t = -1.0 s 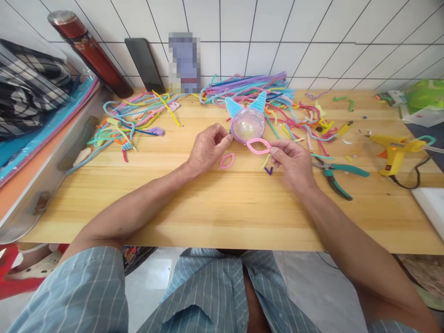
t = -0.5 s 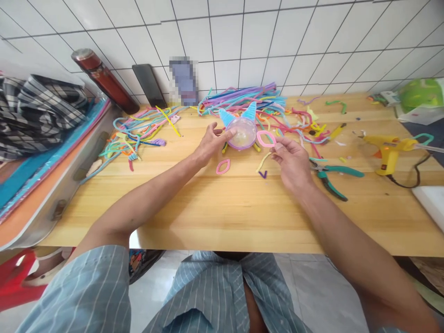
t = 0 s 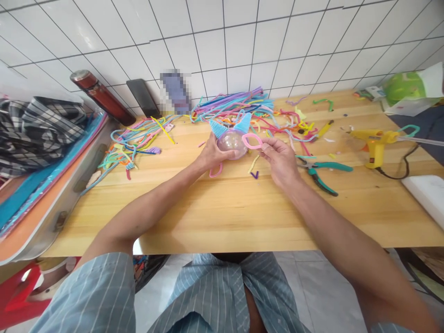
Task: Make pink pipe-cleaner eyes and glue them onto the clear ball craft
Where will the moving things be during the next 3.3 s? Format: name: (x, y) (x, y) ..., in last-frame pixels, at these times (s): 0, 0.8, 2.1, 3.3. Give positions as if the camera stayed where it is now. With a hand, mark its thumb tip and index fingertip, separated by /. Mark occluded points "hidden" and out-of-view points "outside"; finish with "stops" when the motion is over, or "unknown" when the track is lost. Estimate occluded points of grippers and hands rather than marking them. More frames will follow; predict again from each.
clear ball craft with blue ears: (232, 140) (231, 150) (232, 155) (234, 153)
pink pipe-cleaner eye loop: (253, 141) (241, 152) (239, 158) (234, 157)
right hand: (257, 145)/(258, 142) (249, 151)/(249, 149) (245, 156)/(247, 152) (248, 152)/(248, 146)

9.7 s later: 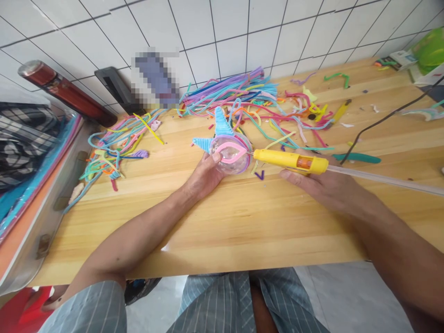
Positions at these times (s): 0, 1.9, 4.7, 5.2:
yellow hot glue gun: (294, 162) (292, 163) (419, 130) (403, 135)
right hand: (280, 169)/(286, 174) (280, 169)/(290, 176) (389, 148)/(407, 156) (254, 136)/(261, 135)

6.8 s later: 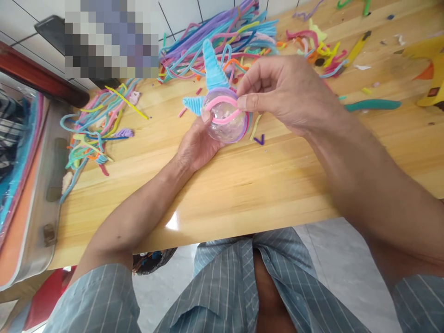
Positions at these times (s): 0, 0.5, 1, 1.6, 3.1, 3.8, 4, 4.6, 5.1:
left hand: (209, 98)/(220, 93) (210, 101)/(222, 97) (219, 109)/(227, 103) (218, 110)/(226, 96) (217, 111)/(226, 101) (218, 113)/(225, 101) (216, 112)/(221, 94) (216, 112)/(220, 94) (218, 109)/(217, 91)

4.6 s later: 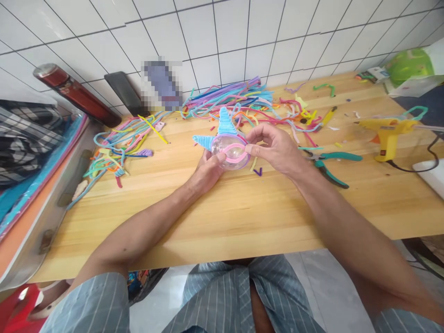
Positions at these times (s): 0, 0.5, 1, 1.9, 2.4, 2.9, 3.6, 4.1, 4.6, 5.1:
clear ball craft with blue ears: (230, 151) (232, 150) (238, 149) (239, 155) (237, 152) stops
pink pipe-cleaner eye loop: (235, 153) (235, 152) (244, 154) (241, 161) (239, 161) (237, 161) (235, 160) (235, 159) (231, 158) (235, 156)
left hand: (230, 152)/(231, 136) (232, 150)/(229, 134) (236, 156)/(219, 135) (235, 162)/(236, 151) (241, 167)/(243, 153) (237, 164)/(238, 154) (237, 163)/(237, 153) (238, 164)/(238, 153) (231, 164)/(232, 150) (225, 154)/(222, 147)
right hand: (238, 149)/(248, 143) (240, 150)/(245, 137) (247, 152)/(253, 138) (247, 157)/(249, 147) (244, 157)/(245, 146) (242, 151)/(243, 145) (236, 158)/(240, 144) (237, 157)/(243, 145) (235, 160)/(239, 140) (239, 157)/(243, 139)

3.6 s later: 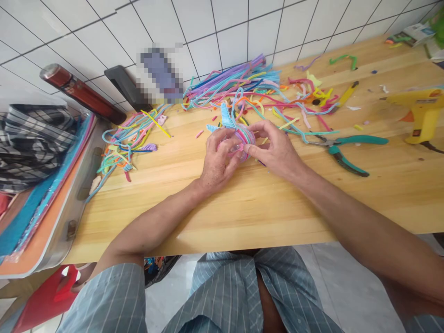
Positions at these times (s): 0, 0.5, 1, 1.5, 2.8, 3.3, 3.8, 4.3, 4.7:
pink pipe-cleaner eye loop: (237, 150) (237, 149) (233, 147) (238, 146) (249, 145) (250, 148) (246, 150) (246, 144) (239, 147)
left hand: (240, 153)/(239, 143) (241, 154)/(241, 142) (233, 154)/(233, 139) (226, 144)/(223, 136) (234, 142)/(231, 129) (236, 149)/(237, 126) (236, 148)/(238, 127) (238, 142)/(235, 123) (230, 146)/(223, 130)
right hand: (238, 147)/(243, 132) (240, 147)/(246, 133) (236, 149)/(241, 128) (241, 147)/(246, 127) (256, 146)/(256, 117) (255, 149)/(252, 119) (253, 146)/(249, 122) (255, 142)/(248, 121) (246, 153)/(246, 128)

